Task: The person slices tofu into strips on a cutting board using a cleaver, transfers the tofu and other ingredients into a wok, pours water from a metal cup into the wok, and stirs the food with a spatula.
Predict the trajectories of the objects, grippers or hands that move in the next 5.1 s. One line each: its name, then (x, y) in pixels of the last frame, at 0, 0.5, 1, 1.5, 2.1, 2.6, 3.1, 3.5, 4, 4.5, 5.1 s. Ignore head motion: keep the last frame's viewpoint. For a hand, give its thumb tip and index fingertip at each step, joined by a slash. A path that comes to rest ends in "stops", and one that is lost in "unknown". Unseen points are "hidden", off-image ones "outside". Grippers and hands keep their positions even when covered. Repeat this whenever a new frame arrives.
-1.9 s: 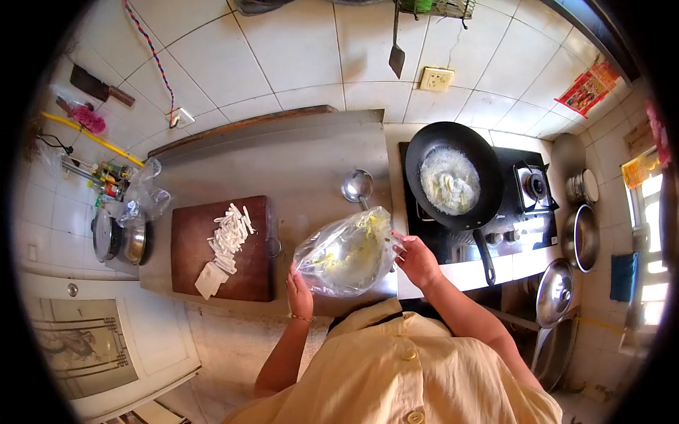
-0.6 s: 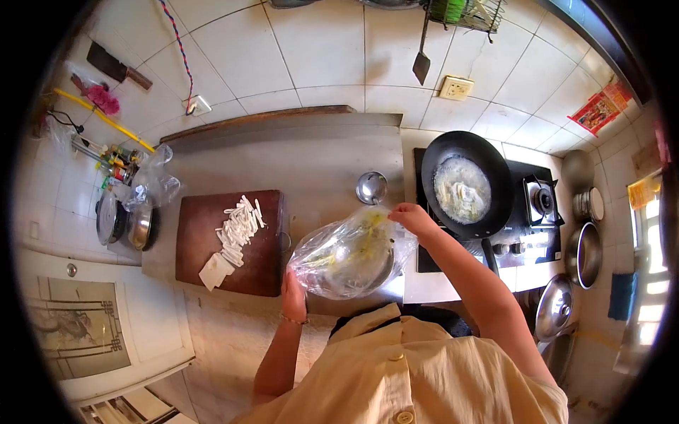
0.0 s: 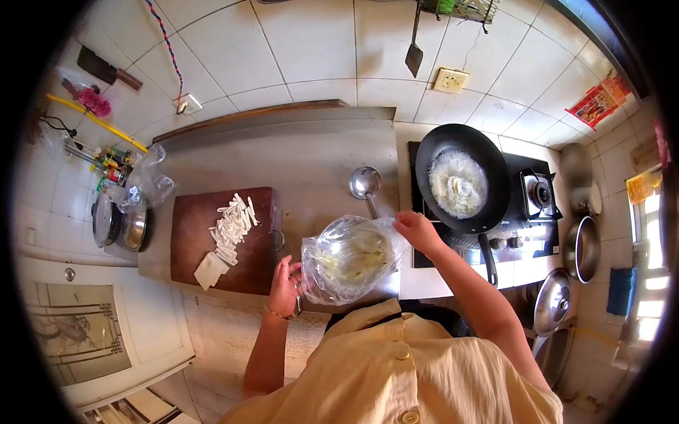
clear plastic bag of pickled vegetables: (351, 258) (345, 255) (349, 261) (356, 245) (357, 257) (359, 263) (359, 262) (350, 243) (340, 225) (321, 219) (333, 203)
steel bowl: (353, 261) (353, 261) (353, 261) (353, 261) (353, 261) (358, 264) (358, 262) (356, 243) (341, 228) (321, 222) (334, 209)
steel ladle: (369, 194) (369, 194) (369, 194) (369, 194) (369, 194) (369, 194) (369, 194) (369, 194) (373, 196) (379, 209) (484, 200)
left hand: (283, 263)/(293, 258) (284, 262)/(291, 258) (293, 250)/(298, 240) (306, 210)/(309, 214) (312, 273)/(315, 276) (325, 284)/(330, 282) (316, 289)/(321, 286) (310, 269)/(319, 262) (395, 260)/(394, 248) (347, 248)/(342, 247) (323, 244)/(327, 231)
right hand: (389, 222)/(393, 217) (413, 216)/(411, 219) (414, 241)/(411, 240) (414, 221)/(416, 222) (404, 263)/(399, 265) (392, 286)/(392, 291) (406, 274)/(409, 275) (387, 221)/(393, 220) (382, 229)/(389, 226) (391, 250)/(402, 245) (482, 247)/(480, 241)

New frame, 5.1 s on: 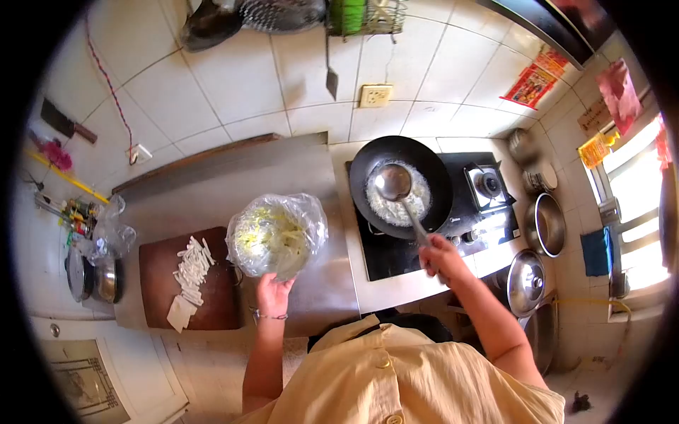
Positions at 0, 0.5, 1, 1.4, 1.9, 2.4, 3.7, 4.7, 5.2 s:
clear plastic bag of pickled vegetables: (275, 234) (303, 230) (317, 238) (318, 240) (322, 243) (346, 221) (404, 210) stops
steel bowl: (271, 240) (303, 232) (321, 240) (324, 242) (327, 244) (355, 223) (418, 210) (413, 209) (413, 214)
steel ladle: (406, 206) (444, 195) (462, 193) (466, 188) (451, 203) (462, 193) (464, 194) (459, 203) (455, 196)
left hand: (271, 273)/(274, 261) (278, 265)/(294, 242) (292, 270)/(306, 248) (294, 272)/(305, 251) (300, 272)/(316, 257) (333, 229)/(339, 220) (383, 206)/(381, 206) (374, 207)/(379, 210) (375, 218)/(380, 218)
right hand: (423, 250)/(420, 244) (447, 226)/(449, 218) (463, 230)/(461, 222) (466, 222)/(463, 219) (445, 229)/(444, 231) (478, 219)/(468, 219) (479, 240)/(470, 222) (473, 244)/(463, 231) (471, 231)/(461, 220)

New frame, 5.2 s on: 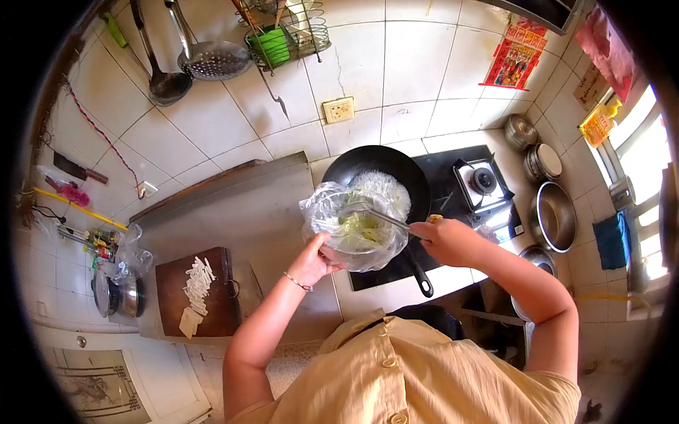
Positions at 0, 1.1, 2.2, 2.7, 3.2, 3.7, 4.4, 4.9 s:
clear plastic bag of pickled vegetables: (355, 226) (351, 216) (352, 214) (344, 226) (293, 262) (282, 257) stops
steel bowl: (359, 230) (354, 220) (356, 220) (345, 230) (294, 266) (283, 261) stops
steel ladle: (373, 213) (377, 221) (392, 221) (380, 233) (310, 281) (292, 271) (290, 264) (284, 263)
left hand: (327, 236)/(339, 234) (330, 237)/(319, 221) (341, 240)/(318, 215) (319, 248)/(299, 225) (270, 265)/(265, 253) (287, 293)/(285, 287) (285, 302)/(287, 298) (288, 303)/(289, 298)
right hand: (420, 243)/(410, 232) (425, 251)/(412, 232) (446, 263)/(438, 246) (428, 273)/(422, 256) (353, 294)/(341, 285) (331, 289)/(323, 281) (328, 286)/(322, 276) (323, 290)/(315, 277)

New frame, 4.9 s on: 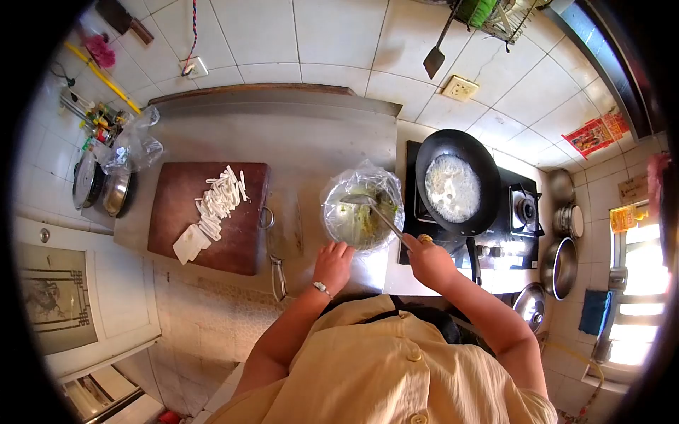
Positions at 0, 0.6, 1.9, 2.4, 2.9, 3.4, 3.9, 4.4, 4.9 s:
clear plastic bag of pickled vegetables: (363, 207) (362, 206) (354, 207) (359, 206) (380, 170) (462, 148) (522, 145) (524, 140) (493, 143)
steel bowl: (362, 211) (361, 211) (354, 211) (358, 211) (385, 174) (463, 157) (521, 151) (523, 146) (492, 150)
steel ladle: (379, 212) (388, 234) (385, 206) (392, 208) (440, 198) (512, 183) (550, 188) (554, 186) (537, 180)
left hand: (348, 257)/(351, 251) (349, 255)/(349, 252) (337, 259)/(332, 249) (349, 241)/(343, 230) (360, 187)/(347, 163) (456, 154)/(456, 120) (519, 156)/(545, 140) (525, 153)/(553, 142) (488, 148)/(504, 119)
right hand: (418, 257)/(411, 240) (431, 271)/(418, 250) (415, 241)/(411, 225) (418, 245)/(415, 230) (463, 248)/(462, 227) (519, 228)/(522, 211) (546, 234)/(554, 219) (549, 231)/(558, 216) (538, 222)/(543, 206)

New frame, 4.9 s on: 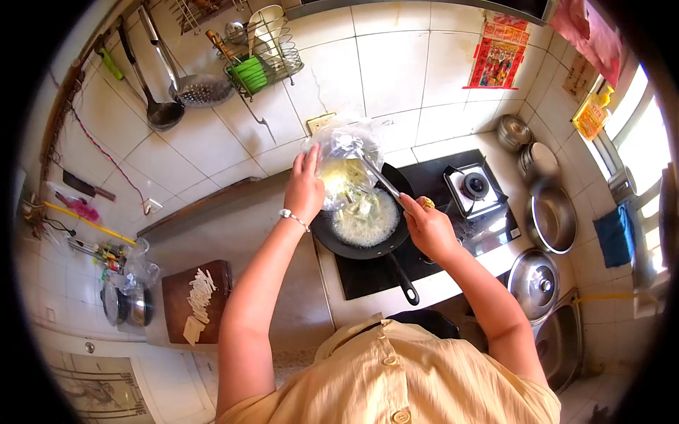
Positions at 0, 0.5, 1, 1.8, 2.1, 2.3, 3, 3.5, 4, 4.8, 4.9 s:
clear plastic bag of pickled vegetables: (345, 164) (344, 193) (267, 229) (255, 240) stops
steel bowl: (345, 172) (340, 192) (263, 231) (255, 240) stops
steel ladle: (379, 176) (371, 196) (387, 200) (395, 215) (361, 225) (361, 183) (291, 249) (266, 256) (272, 255) stops
steel-handled cleaver: (243, 312) (243, 312) (243, 312) (243, 312) (243, 312) (243, 312) (243, 312) (243, 312) (243, 312) (214, 288) (215, 286)
left hand: (313, 183)/(313, 148) (311, 211)/(307, 192) (257, 264)/(261, 255) (250, 273)/(252, 271) (255, 286)/(259, 283) (256, 299)/(260, 293) (259, 331)/(260, 323) (243, 366)/(240, 356) (205, 328)/(193, 318) (201, 287)/(200, 279) (200, 294)/(200, 284)
right hand: (410, 215)/(405, 196) (413, 236)/(406, 219) (425, 246)/(423, 234) (402, 246)/(405, 240) (379, 242)/(379, 242) (390, 225)/(395, 209) (292, 270)/(288, 255) (285, 270)/(288, 257) (246, 342)/(243, 321) (227, 315)/(233, 311) (226, 307)/(233, 311)

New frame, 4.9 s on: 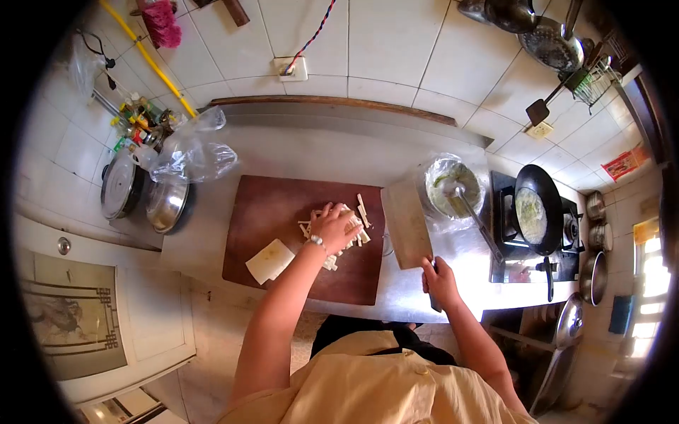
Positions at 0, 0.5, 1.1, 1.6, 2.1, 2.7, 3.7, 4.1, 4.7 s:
steel-handled cleaver: (410, 229) (380, 228) (350, 264) (435, 256) (580, 247) (578, 256) (417, 244) (406, 245) (377, 247)
pile of white tofu strips: (341, 228) (342, 227) (338, 226) (405, 201) (549, 206) (532, 212) stops
small bunch of tofu strips: hidden hidden hidden (302, 218) (302, 218) (302, 218) (357, 232) (352, 232) (362, 217)
left hand: (359, 228)/(351, 213) (333, 232)/(319, 216) (332, 231)/(322, 218) (435, 213)/(430, 191) (572, 210)/(571, 197) (577, 203)/(581, 187) (362, 218)/(361, 208) (377, 261)/(381, 245) (375, 235)/(366, 221)
right hand: (423, 262)/(425, 270) (391, 250)/(394, 259) (354, 277)/(360, 280) (437, 277)/(431, 283) (583, 249)/(574, 260) (580, 269)/(577, 276) (427, 266)/(424, 277) (420, 269)/(416, 279) (384, 276)/(383, 281)

